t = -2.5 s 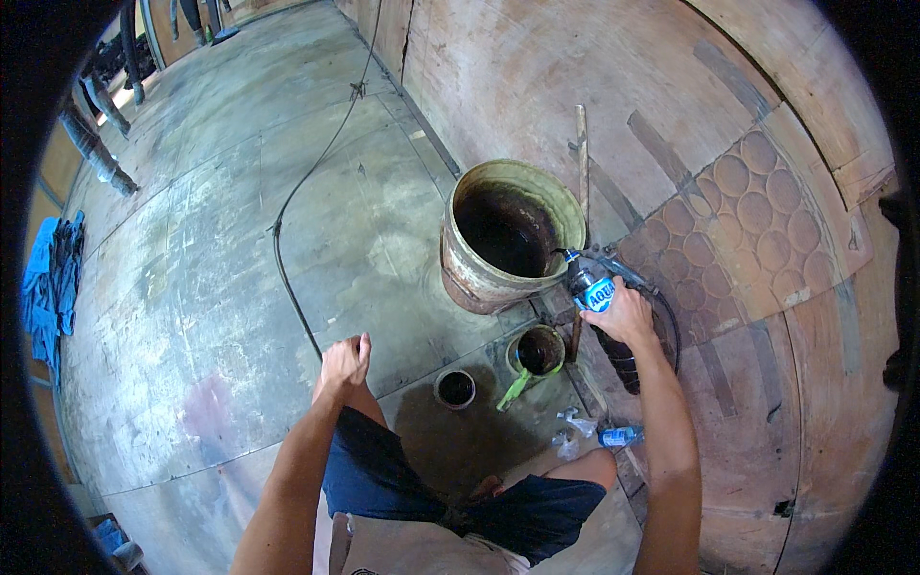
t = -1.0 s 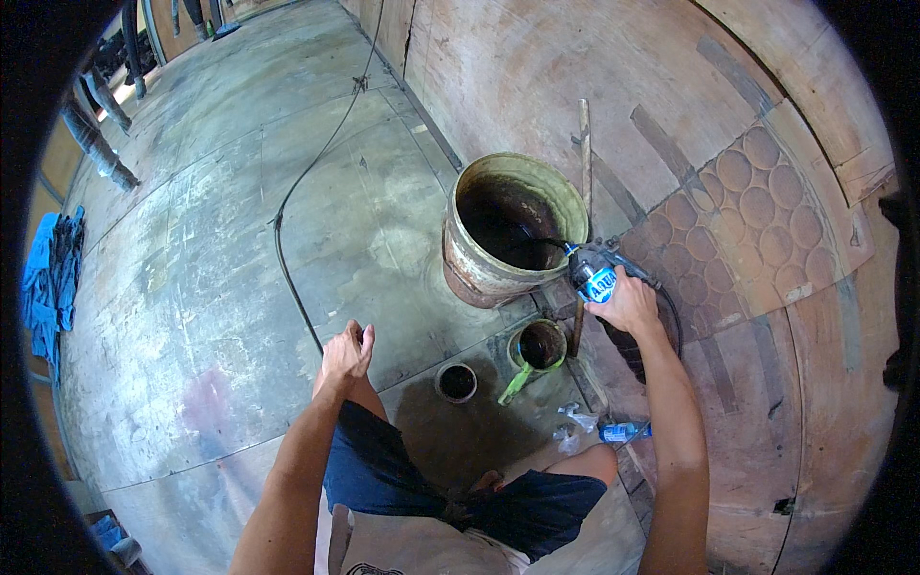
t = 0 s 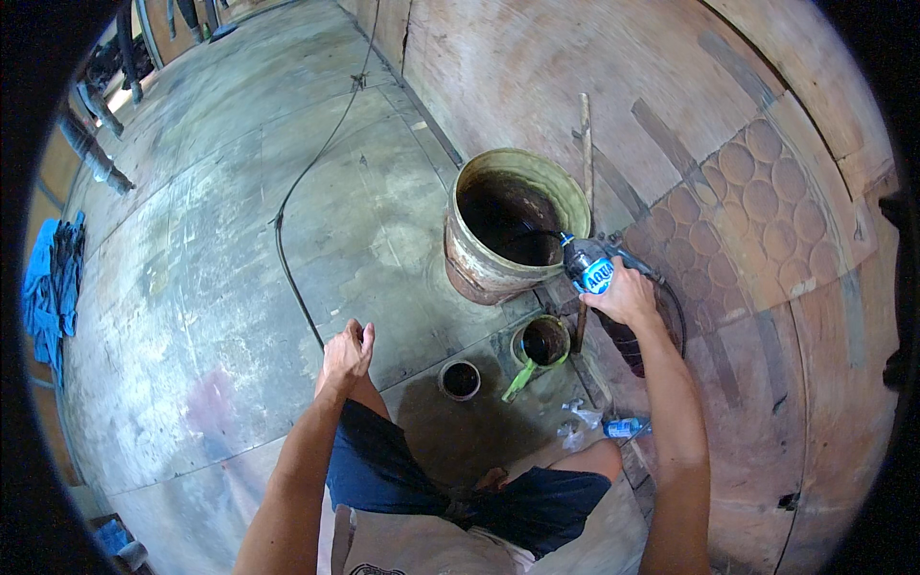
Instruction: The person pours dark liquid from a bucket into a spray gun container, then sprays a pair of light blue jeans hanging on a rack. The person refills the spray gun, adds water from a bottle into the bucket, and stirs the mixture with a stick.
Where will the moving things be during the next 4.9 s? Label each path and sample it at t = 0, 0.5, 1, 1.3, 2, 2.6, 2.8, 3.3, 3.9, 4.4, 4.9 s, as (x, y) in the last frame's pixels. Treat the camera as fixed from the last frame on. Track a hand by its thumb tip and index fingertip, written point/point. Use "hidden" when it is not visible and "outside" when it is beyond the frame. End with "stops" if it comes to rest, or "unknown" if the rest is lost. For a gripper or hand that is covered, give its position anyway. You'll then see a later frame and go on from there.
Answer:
large Aqua bottle of dark liquid: (605, 292) (600, 296) (600, 311) (597, 328) (593, 339) (597, 304) (598, 303) (601, 300) (593, 302) (579, 305) (585, 325)
left hand: (370, 326)/(357, 337) (370, 317)/(358, 328) (544, 245)/(529, 253) (590, 249)/(574, 259) (548, 272)/(536, 285) (436, 353)/(421, 362) (426, 355)/(412, 365) (445, 357)/(427, 363) (495, 289)/(479, 302) (545, 224)/(530, 235) (576, 246)/(544, 255)
right hand: (586, 298)/(616, 269) (578, 291)/(614, 271) (582, 305)/(615, 280) (574, 329)/(609, 298) (572, 342)/(606, 313) (578, 307)/(613, 278) (582, 308)/(614, 274) (586, 306)/(616, 271) (577, 308)/(610, 276) (559, 303)/(594, 279) (566, 326)/(603, 301)

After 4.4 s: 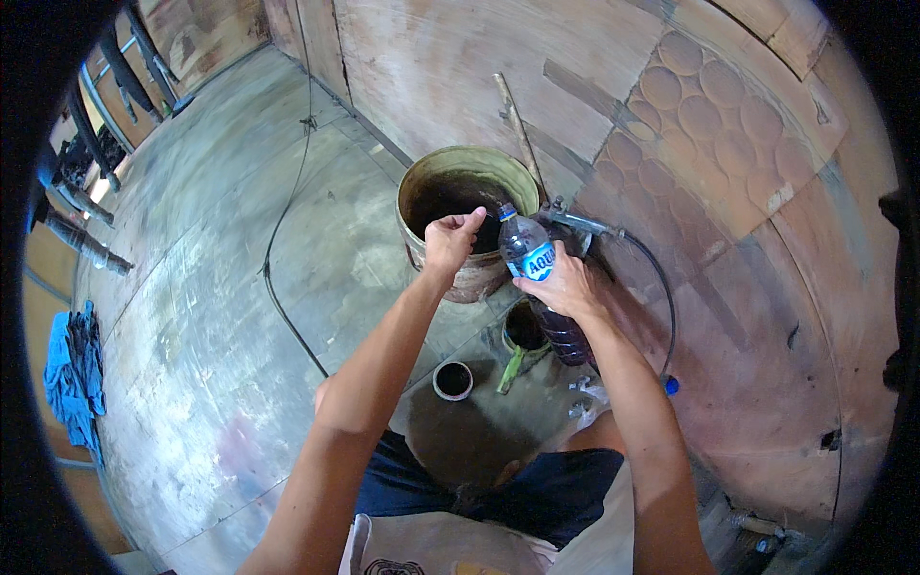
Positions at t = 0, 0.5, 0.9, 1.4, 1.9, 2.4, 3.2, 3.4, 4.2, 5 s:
large Aqua bottle of dark liquid: (540, 280) (550, 300) (559, 327) (553, 338) (559, 371) (610, 340) stops
blue bottle cap: hidden (523, 234) (554, 262) (568, 263) (583, 303) (640, 316) (648, 324) stops
long wooden stick: (536, 175) (536, 175) (536, 175) (536, 175) (536, 175) (536, 175) (536, 175) (536, 175) (540, 183) (603, 92)
left hand: (483, 210)/(476, 225) (519, 223)/(494, 240) (538, 248)/(518, 258) (539, 260)/(532, 256) (496, 335)/(497, 294) (340, 356)/(330, 330) (348, 404)/(345, 368) (359, 409)/(356, 376) (366, 428)/(361, 393) (367, 400)/(368, 374)
right hand: (519, 283)/(554, 252) (531, 305)/(565, 271) (535, 337)/(571, 304) (530, 352)/(553, 310) (547, 396)/(531, 346) (595, 341)/(628, 334) (585, 356)/(608, 349) (578, 256)/(584, 248) (535, 141)/(534, 145) (595, 72)/(613, 73)

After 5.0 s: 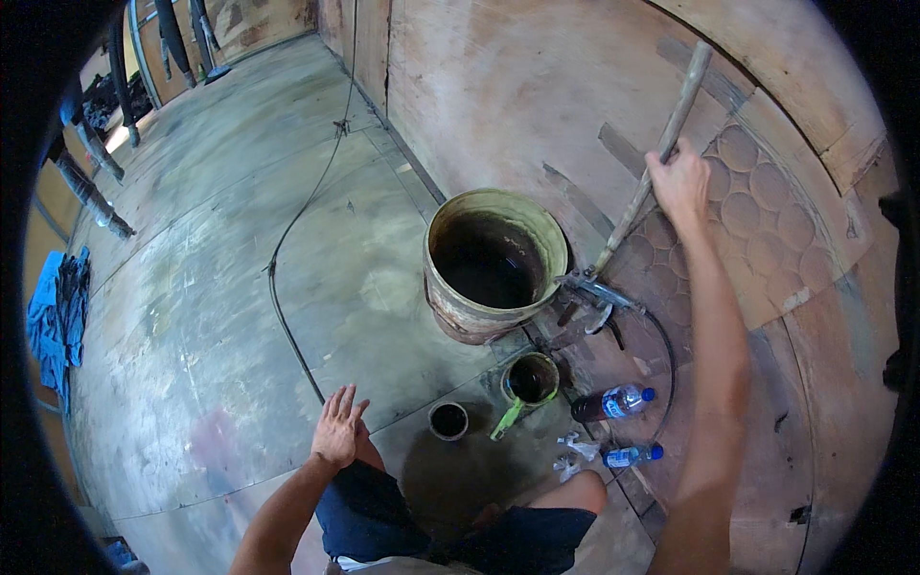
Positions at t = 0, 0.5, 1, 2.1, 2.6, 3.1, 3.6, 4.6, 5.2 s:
long wooden stick: (655, 170) (687, 119) (583, 148) (558, 206) (559, 205) (557, 202) (561, 204) (564, 207) (571, 203)
left hand: (360, 428)/(365, 401) (367, 427)/(373, 403) (376, 433)/(381, 405) (387, 435)/(388, 405) stops
right hand: (653, 150)/(669, 153) (743, 7)/(750, 10) (581, 128)/(599, 128) (561, 192)/(572, 179) (553, 192)/(563, 183) (550, 190)/(561, 181) (556, 188)/(565, 180) (557, 192)/(567, 184) (563, 184)/(571, 176)

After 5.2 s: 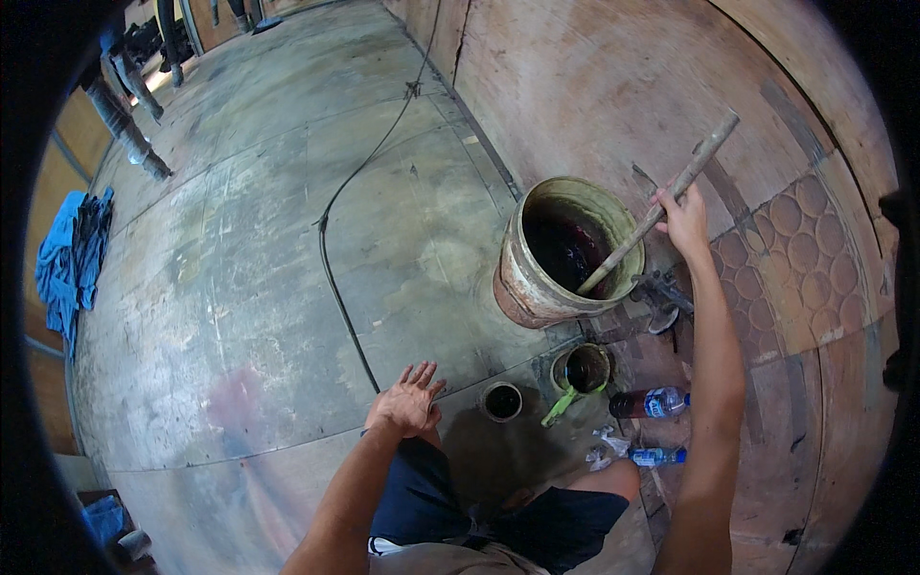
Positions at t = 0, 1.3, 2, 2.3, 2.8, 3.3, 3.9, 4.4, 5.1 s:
long wooden stick: (661, 208) (657, 219) (671, 206) (663, 217) (673, 220) (675, 220) (661, 214) (659, 217) (679, 226)
right hand: (660, 190)/(666, 184) (657, 208)/(664, 201) (665, 196)/(670, 193) (663, 203)/(667, 198) (675, 205)/(682, 200) (674, 199)/(685, 196) (661, 200)/(669, 198) (663, 204)/(669, 201) (679, 212)/(688, 206)

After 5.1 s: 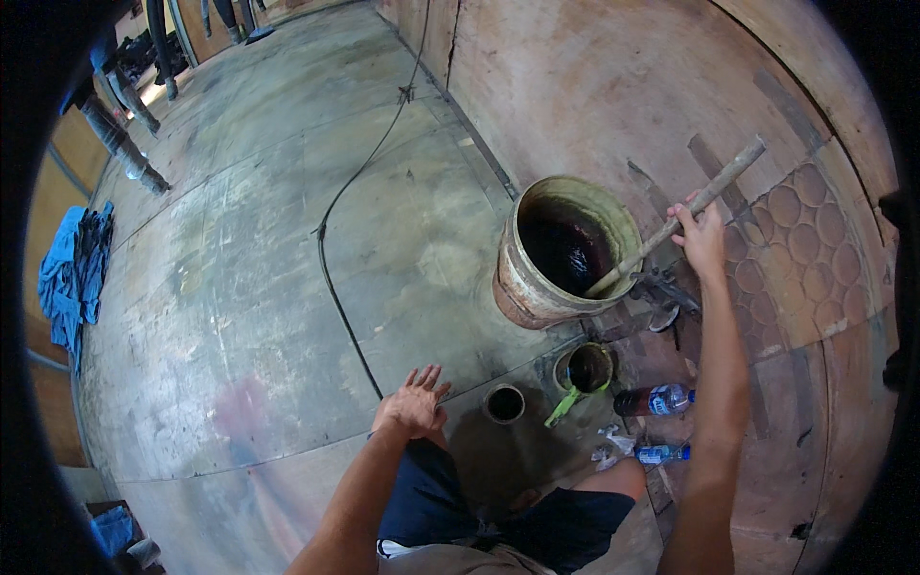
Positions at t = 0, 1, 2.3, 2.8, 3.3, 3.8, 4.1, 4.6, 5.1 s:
long wooden stick: (677, 221) (672, 217) (667, 211) (656, 212) (651, 212) (654, 218) (658, 208) (678, 214) (680, 220)
right hand: (676, 207)/(685, 201) (667, 203)/(678, 199) (660, 197)/(675, 194) (655, 197)/(663, 195) (648, 198)/(656, 197) (649, 206)/(655, 200) (653, 194)/(662, 194) (688, 182)/(698, 184) (730, 221)/(728, 224)

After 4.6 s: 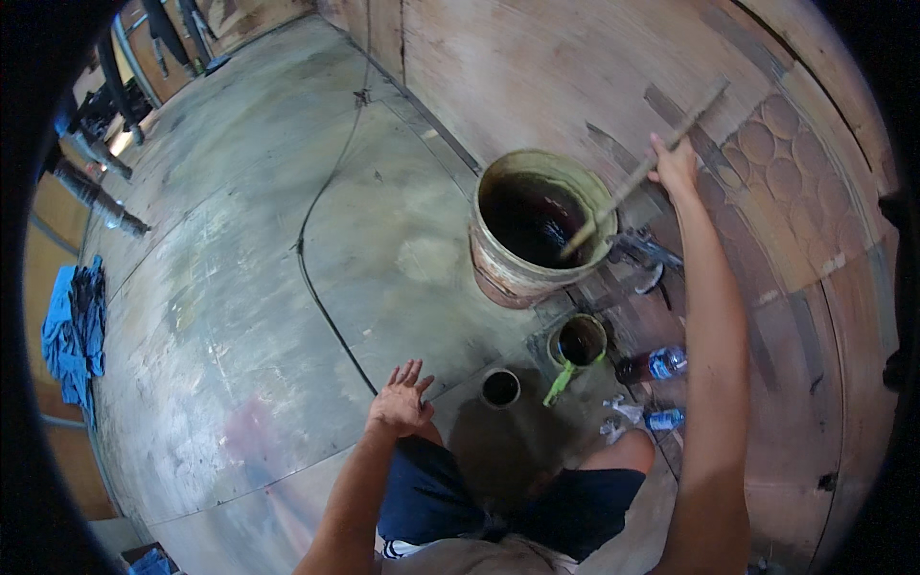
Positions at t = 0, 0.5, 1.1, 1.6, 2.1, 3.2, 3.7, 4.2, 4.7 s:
small bottle of blue liquid: (666, 420) (666, 420) (666, 420) (674, 426) (705, 411) (602, 339) (602, 297) (605, 287) (606, 284)
left hand: (429, 407)/(430, 377) (418, 405)/(423, 375) (399, 404)/(404, 370) (408, 400)/(407, 376) (698, 392)/(712, 362) (617, 280)/(588, 283) (569, 219)/(548, 234) (523, 214)/(506, 247) (509, 212)/(491, 250)
right hand: (651, 134)/(662, 135) (698, 167)/(699, 171) (659, 426)/(674, 434) (668, 420)/(683, 431) (686, 414)/(715, 393) (586, 345)/(612, 312) (592, 307)/(613, 275) (597, 294)/(615, 260) (599, 294)/(617, 263)

